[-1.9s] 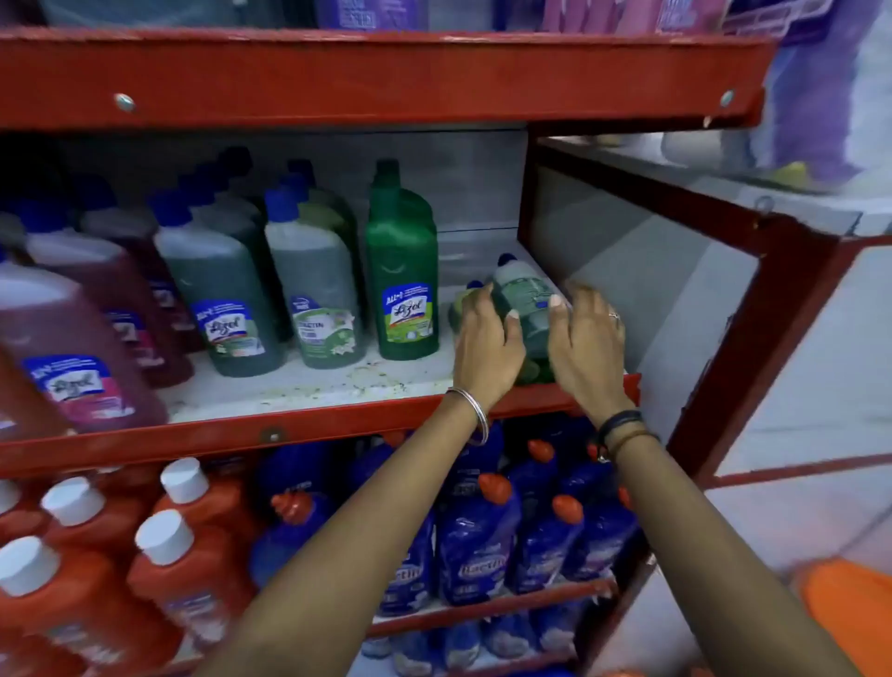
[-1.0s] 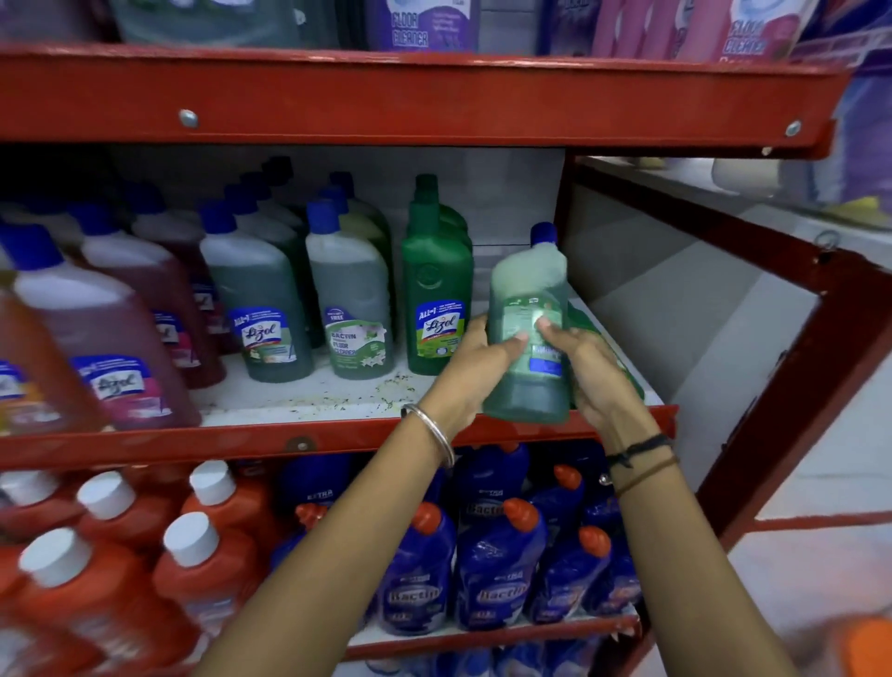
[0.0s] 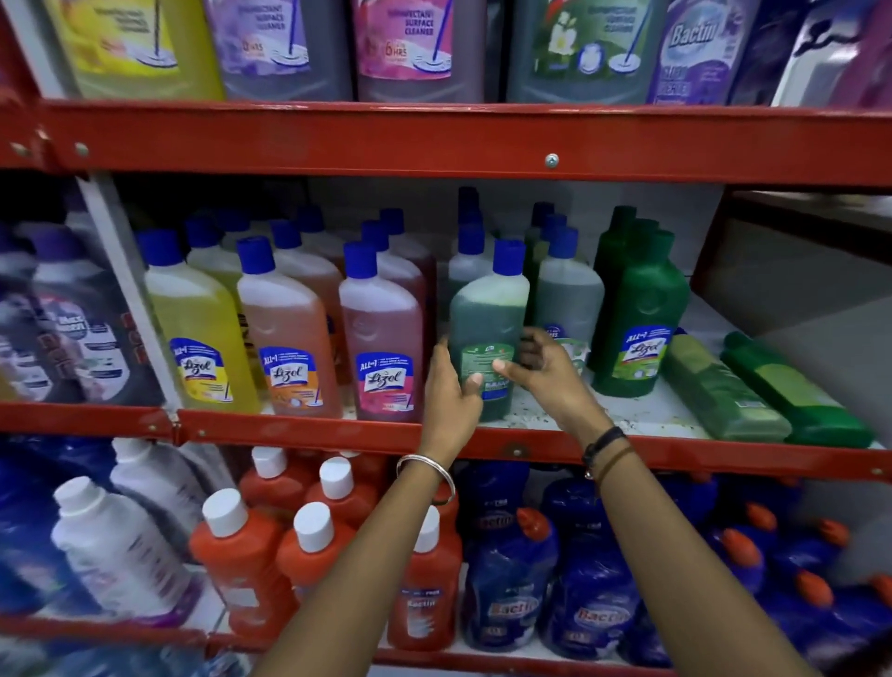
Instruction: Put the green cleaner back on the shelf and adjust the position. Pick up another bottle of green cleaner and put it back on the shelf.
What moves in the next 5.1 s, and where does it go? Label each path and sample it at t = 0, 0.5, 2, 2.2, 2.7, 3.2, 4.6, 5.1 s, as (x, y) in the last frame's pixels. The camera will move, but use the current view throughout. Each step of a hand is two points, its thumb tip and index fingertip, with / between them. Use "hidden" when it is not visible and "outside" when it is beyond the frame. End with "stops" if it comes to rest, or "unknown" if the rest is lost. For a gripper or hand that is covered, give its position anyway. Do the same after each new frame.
light green Bactin bottle with blue cap: (719, 389) (719, 389) (719, 370) (723, 370) (751, 375) (609, 333) (586, 340) (572, 342)
left hand: (480, 379)/(459, 334) (479, 408)/(476, 382) (720, 395)/(697, 391) (744, 376)/(700, 380) (749, 372)/(731, 371) (594, 383)/(581, 342) (569, 415)/(558, 351) (562, 421)/(536, 355)
right hand: (491, 366)/(504, 337) (457, 355)/(478, 343) (768, 391)/(768, 391) (778, 384)/(771, 384) (762, 354)/(748, 373) (617, 365)/(627, 326) (590, 378)/(594, 350) (594, 370)/(584, 346)

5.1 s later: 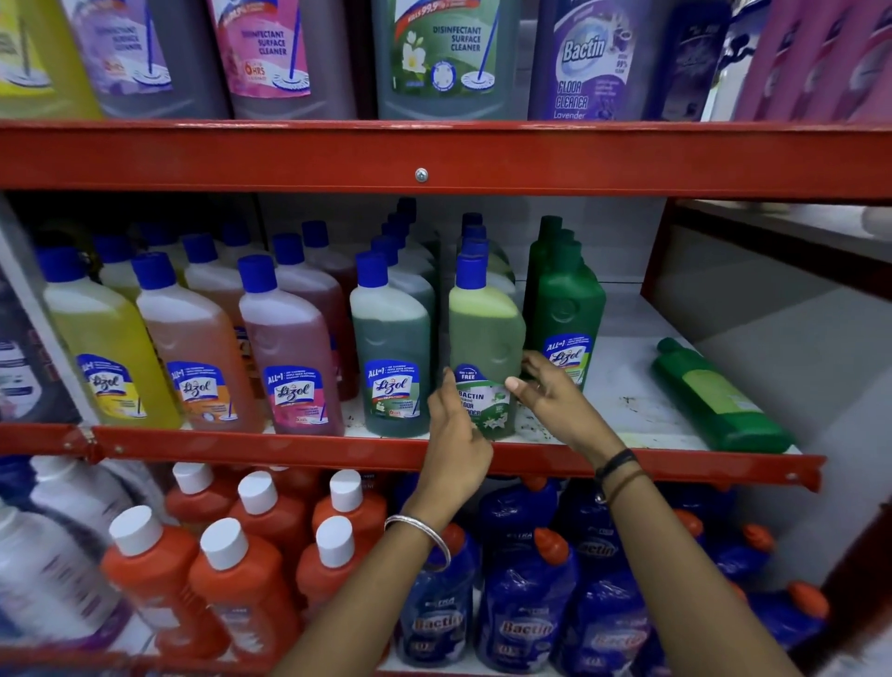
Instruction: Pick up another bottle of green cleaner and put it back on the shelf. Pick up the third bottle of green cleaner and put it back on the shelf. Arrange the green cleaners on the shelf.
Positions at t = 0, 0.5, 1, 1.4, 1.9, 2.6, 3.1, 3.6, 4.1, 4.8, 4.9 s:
dark green Lizol bottle with green cap: (719, 399) (712, 398) (707, 398) (663, 355) (585, 357) (597, 356) (583, 357) (591, 362) stops
left hand: (472, 431)/(448, 365) (647, 378)/(645, 360) (726, 401)/(694, 393) (650, 389)/(634, 351) (566, 401)/(551, 362) (567, 421)/(558, 368) (564, 396)/(544, 366) (552, 426)/(541, 363) (473, 382)/(446, 349) (452, 403)/(436, 360) (429, 410)/(423, 361)
right hand: (506, 380)/(500, 355) (690, 361)/(686, 364) (700, 383)/(721, 387) (663, 373)/(665, 350) (587, 390)/(614, 356) (578, 380)/(589, 356) (611, 374)/(591, 369) (627, 379)/(599, 384) (534, 402)/(526, 366) (535, 400)/(516, 373) (518, 411)/(517, 378)

